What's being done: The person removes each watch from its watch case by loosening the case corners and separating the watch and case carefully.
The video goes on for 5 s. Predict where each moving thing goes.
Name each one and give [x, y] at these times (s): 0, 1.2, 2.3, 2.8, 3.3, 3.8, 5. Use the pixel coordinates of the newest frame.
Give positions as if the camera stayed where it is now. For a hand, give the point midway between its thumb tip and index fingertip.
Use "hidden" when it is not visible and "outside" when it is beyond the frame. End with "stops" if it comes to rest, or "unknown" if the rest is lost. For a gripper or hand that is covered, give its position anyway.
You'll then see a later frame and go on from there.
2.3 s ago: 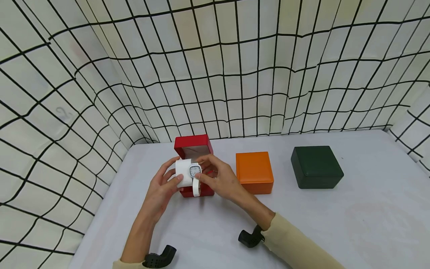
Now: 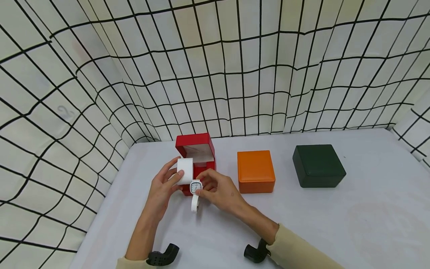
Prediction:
white wristwatch: [196, 191] [193, 203] [191, 212] [192, 213] [192, 214] [192, 216] [192, 218]
right hand: [189, 186] [186, 199] [186, 206] stops

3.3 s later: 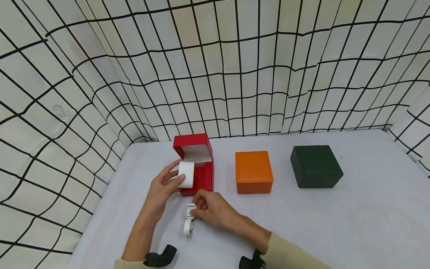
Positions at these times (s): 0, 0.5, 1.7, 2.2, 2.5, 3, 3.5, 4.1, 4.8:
right hand: [184, 210] [184, 211] [185, 208] [186, 195] [186, 184] [185, 182] [186, 178] [189, 175] [190, 175]

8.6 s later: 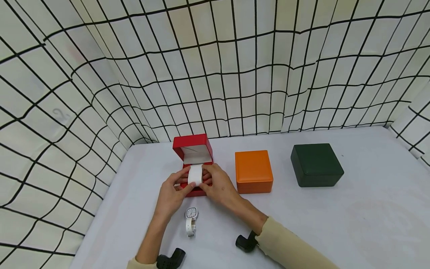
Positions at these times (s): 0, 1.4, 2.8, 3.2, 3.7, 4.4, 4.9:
left hand: [184, 175] [185, 176] [184, 178] [185, 177] [191, 171] [208, 173] [219, 175]
right hand: [192, 176] [194, 177] [196, 178] [197, 176] [199, 169] [218, 163] [232, 161]

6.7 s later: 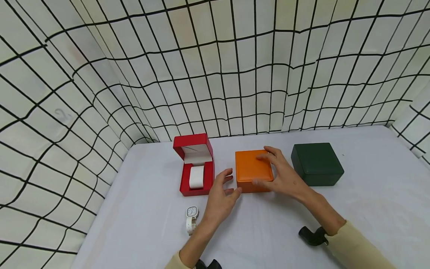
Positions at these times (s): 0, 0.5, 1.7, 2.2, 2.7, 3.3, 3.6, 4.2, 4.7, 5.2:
right hand: [246, 170] [248, 172] [248, 170] [248, 171] [248, 168] [247, 163] [247, 161] [247, 155] stops

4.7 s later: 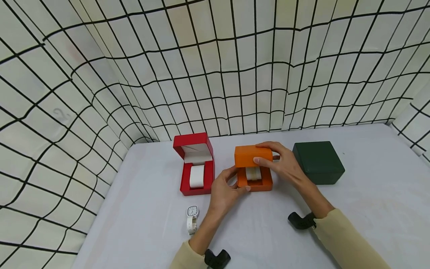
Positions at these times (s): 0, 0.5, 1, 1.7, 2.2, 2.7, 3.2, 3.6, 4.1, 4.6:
right hand: [247, 152] [247, 152] [247, 149] [247, 144] [246, 143] [246, 145] [248, 145] [248, 141] [247, 136] [247, 133]

